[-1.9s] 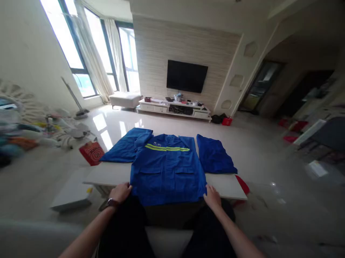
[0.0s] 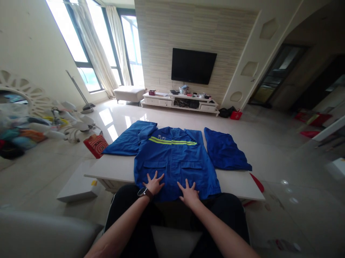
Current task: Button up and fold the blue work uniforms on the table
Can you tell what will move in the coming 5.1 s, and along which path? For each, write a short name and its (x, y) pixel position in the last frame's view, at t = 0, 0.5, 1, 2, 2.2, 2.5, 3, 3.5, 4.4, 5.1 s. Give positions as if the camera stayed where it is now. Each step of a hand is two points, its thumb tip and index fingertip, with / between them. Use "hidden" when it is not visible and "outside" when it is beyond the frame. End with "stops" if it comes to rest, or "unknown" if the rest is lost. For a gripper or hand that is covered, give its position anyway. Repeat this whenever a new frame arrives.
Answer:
blue work jacket with yellow reflective stripe: (174, 158) (175, 149) (174, 148) (173, 145) (173, 145) stops
left hand: (164, 183)/(164, 174) (166, 169)/(167, 161) (168, 166)/(166, 166) (180, 158)/(182, 166) (180, 157)/(179, 163) (178, 155)/(177, 163) (180, 158)/(178, 165) (181, 158)/(178, 166) (179, 156)/(177, 162) (179, 156)/(177, 160)
right hand: (181, 198)/(178, 182) (177, 184)/(178, 169) (171, 185)/(170, 176) (179, 158)/(181, 158) (178, 157)/(180, 154) (178, 160)/(178, 159) (179, 157)/(180, 161) (179, 155)/(179, 158) stops

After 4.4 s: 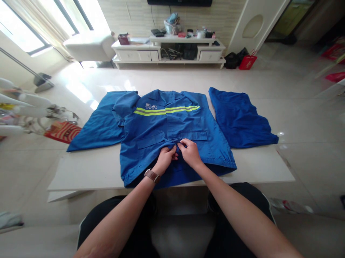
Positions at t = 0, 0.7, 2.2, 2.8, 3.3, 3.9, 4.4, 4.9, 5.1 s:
blue work jacket with yellow reflective stripe: (169, 132) (169, 133) (169, 133) (169, 134) (169, 133) (171, 140) (171, 140) (173, 141) (173, 145)
left hand: (179, 145)/(177, 153) (179, 146)/(177, 151) (178, 147)/(175, 151) (201, 181)/(199, 185) (174, 147)/(171, 151) (179, 165)/(175, 165) (181, 162)/(177, 164) (177, 166)/(173, 169) (178, 172)/(174, 175)
right hand: (178, 143)/(179, 149) (179, 143)/(179, 148) (178, 144)/(179, 149) (196, 134)/(198, 140) (178, 157)/(181, 160) (175, 159)/(177, 156) (180, 157)/(175, 154) (183, 158)/(179, 158) (182, 167)/(180, 168)

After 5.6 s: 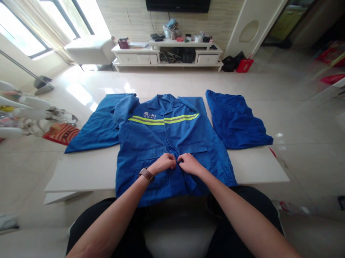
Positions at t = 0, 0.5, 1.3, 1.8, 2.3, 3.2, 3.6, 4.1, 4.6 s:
blue work jacket with yellow reflective stripe: (169, 143) (169, 144) (168, 143) (168, 143) (168, 144) (169, 147) (169, 149) (168, 153) (167, 154)
left hand: (176, 164)/(175, 166) (171, 167)/(172, 163) (168, 166)/(173, 165) (170, 168)/(175, 166) (174, 174)/(172, 173) (171, 182)/(171, 181) (170, 184)/(166, 186) (168, 191)/(163, 190) (168, 173)/(165, 174)
right hand: (181, 165)/(176, 166) (175, 164)/(172, 165) (176, 161)/(175, 161) (179, 158)/(174, 159) (179, 165)/(177, 166) (176, 176)/(176, 176) (191, 169)/(194, 165) (189, 182)/(190, 179) (196, 190)/(196, 186)

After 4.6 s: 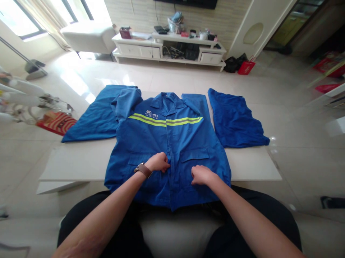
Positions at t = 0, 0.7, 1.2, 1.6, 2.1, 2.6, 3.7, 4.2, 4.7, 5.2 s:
left hand: (169, 167)/(165, 168) (170, 164)/(167, 163) (172, 158)/(171, 160) (172, 159)/(173, 159) (171, 158)/(172, 159) (174, 159)/(170, 154) (169, 158)/(170, 158) (169, 158)/(170, 159) (169, 158)/(170, 159) (167, 161)/(169, 162)
right hand: (195, 185)/(195, 180) (182, 168)/(180, 170) (169, 162)/(172, 158) (175, 162)/(173, 158) (177, 161)/(174, 159) (179, 157)/(175, 157) (176, 156)/(171, 156) (174, 156)/(172, 155) (175, 155)/(172, 156) (176, 158)/(176, 159)

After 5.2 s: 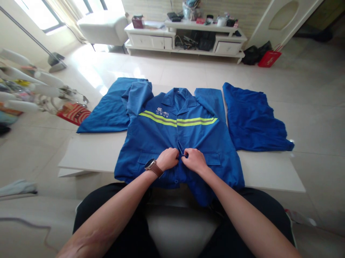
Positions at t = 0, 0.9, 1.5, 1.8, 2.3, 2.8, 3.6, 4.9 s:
left hand: (175, 159)/(177, 160) (175, 164)/(174, 162) (181, 158)/(180, 151) (179, 159)/(179, 153) (184, 158)/(180, 150) (180, 158)/(183, 151) (178, 156)/(179, 157) (179, 158)/(180, 158)
right hand: (184, 157)/(184, 158) (185, 159)/(185, 160) (187, 154)/(186, 152) (185, 153)/(184, 151) (189, 158)/(189, 159) (189, 160)/(190, 163) (184, 157)/(182, 156) (184, 158)/(182, 158)

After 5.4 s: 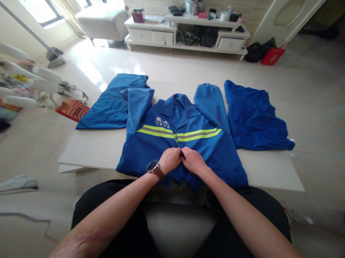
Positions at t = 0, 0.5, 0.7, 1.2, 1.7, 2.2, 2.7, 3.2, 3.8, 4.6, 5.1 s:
left hand: (179, 156)/(180, 157) (229, 188)/(230, 182) (264, 225)/(261, 215) (284, 238)/(290, 234) (279, 231)/(279, 228) (274, 229)/(278, 228) (272, 228)/(286, 229) (273, 228)/(279, 227) (273, 230)/(278, 232) (279, 239)/(281, 236) (278, 239)/(280, 235)

